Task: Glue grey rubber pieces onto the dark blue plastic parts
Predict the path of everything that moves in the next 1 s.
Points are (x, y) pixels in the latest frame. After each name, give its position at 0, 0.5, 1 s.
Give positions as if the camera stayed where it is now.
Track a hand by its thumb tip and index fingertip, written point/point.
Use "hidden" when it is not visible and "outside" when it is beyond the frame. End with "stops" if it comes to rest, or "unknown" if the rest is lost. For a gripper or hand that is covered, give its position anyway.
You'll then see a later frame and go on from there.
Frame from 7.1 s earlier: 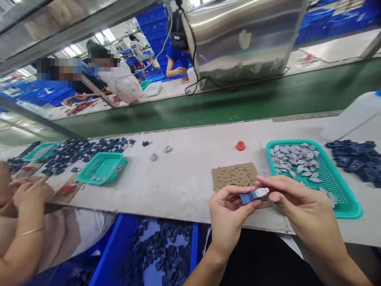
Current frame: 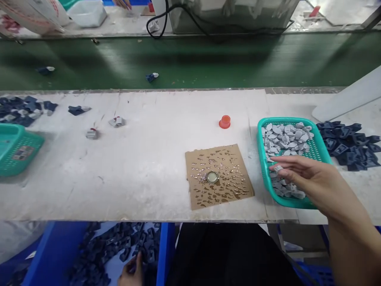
grey rubber piece: (276, 168) (268, 176) (237, 181)
right hand: (276, 171)/(271, 164) (264, 183)/(263, 168) (237, 181)/(234, 173)

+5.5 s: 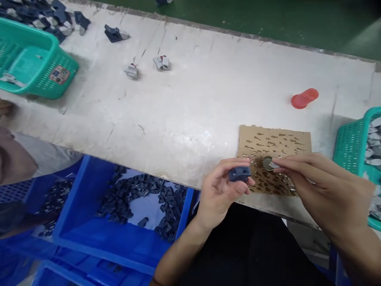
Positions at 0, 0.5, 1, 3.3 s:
dark blue plastic part: (239, 173) (251, 195) (255, 206) hidden
left hand: (250, 185)/(250, 169) (272, 211)/(267, 187) (268, 219)/(273, 197) (170, 199)/(162, 193)

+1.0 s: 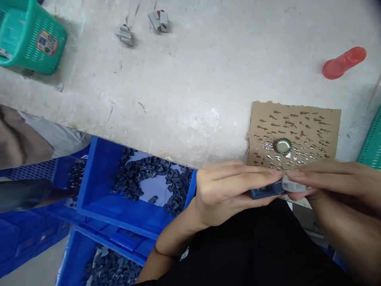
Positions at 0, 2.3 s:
left hand: (280, 204)/(291, 180) (175, 180)/(168, 175)

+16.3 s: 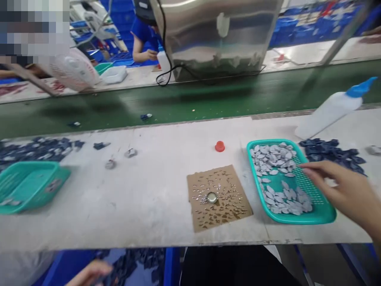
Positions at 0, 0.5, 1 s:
dark blue plastic part: hidden (200, 224) (177, 233)
grey rubber piece: hidden (268, 183) (217, 200)
right hand: (311, 170)/(310, 166) (266, 189)/(267, 181) (218, 205)/(215, 194)

